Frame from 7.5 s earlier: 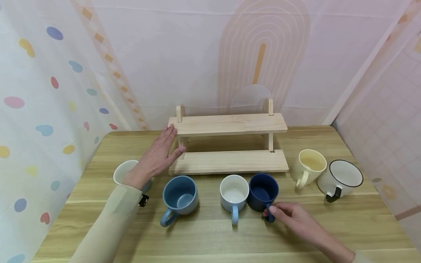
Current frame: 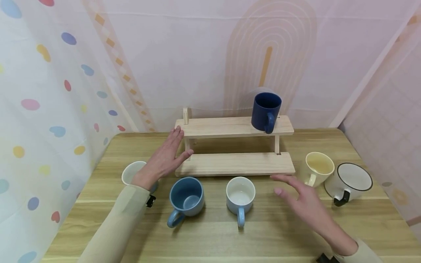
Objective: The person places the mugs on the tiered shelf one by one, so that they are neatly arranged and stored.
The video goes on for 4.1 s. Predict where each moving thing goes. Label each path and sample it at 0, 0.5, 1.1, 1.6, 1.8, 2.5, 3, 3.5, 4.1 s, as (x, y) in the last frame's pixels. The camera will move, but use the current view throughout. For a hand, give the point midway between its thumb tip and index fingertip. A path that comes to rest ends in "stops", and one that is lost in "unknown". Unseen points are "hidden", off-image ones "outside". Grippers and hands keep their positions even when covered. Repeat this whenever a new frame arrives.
light blue mug with white interior: (240, 196) (240, 196) (240, 196) (240, 196) (240, 196) (242, 197) (244, 193) (246, 174) (240, 154)
right hand: (262, 181) (253, 204) (241, 215) (233, 217) (230, 217) (234, 217) (243, 209) (244, 192) (238, 174)

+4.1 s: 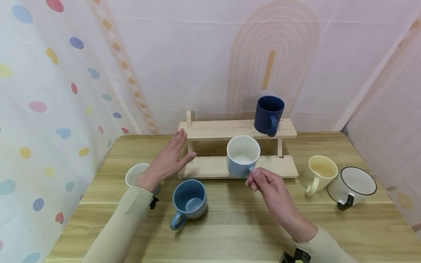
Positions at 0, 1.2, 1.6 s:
light blue mug with white interior: (243, 156) (241, 122) (243, 116)
right hand: (241, 176) (234, 137) (233, 128)

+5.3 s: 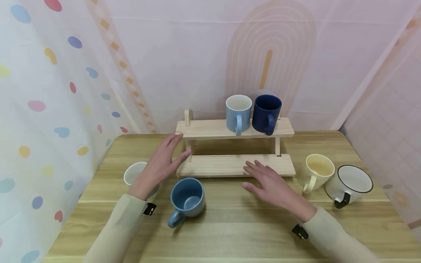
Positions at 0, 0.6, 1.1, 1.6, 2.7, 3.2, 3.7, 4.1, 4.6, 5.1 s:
large teal blue mug: (188, 198) (188, 198) (188, 198) (188, 198) (188, 198) (187, 199) (188, 197) (188, 187) (189, 164) (194, 143)
left hand: (177, 143) (166, 161) (158, 179) (153, 195) (165, 215) (166, 217) (164, 211) (162, 203) (166, 182) (177, 162)

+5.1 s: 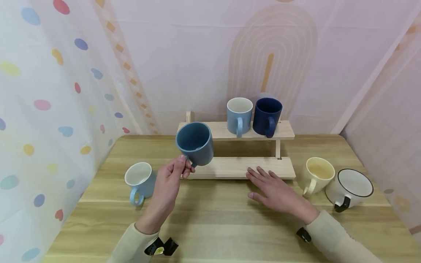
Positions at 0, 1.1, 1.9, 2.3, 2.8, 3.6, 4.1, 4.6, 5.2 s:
large teal blue mug: (195, 144) (202, 117) (207, 115) stops
left hand: (178, 162) (191, 130) (197, 124) (200, 125) (201, 124) (189, 132) (176, 143) (161, 159) (131, 171)

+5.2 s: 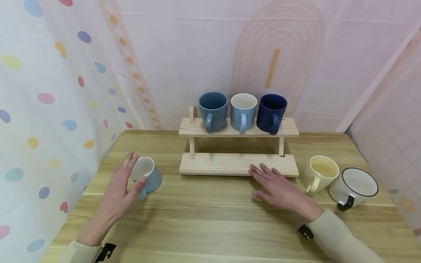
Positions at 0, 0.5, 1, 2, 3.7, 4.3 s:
light blue mug with white interior: (147, 175) (147, 175) (147, 175) (143, 174) (149, 169) (166, 161)
left hand: (134, 166) (117, 172) (113, 183) (133, 188) (134, 184) (151, 178)

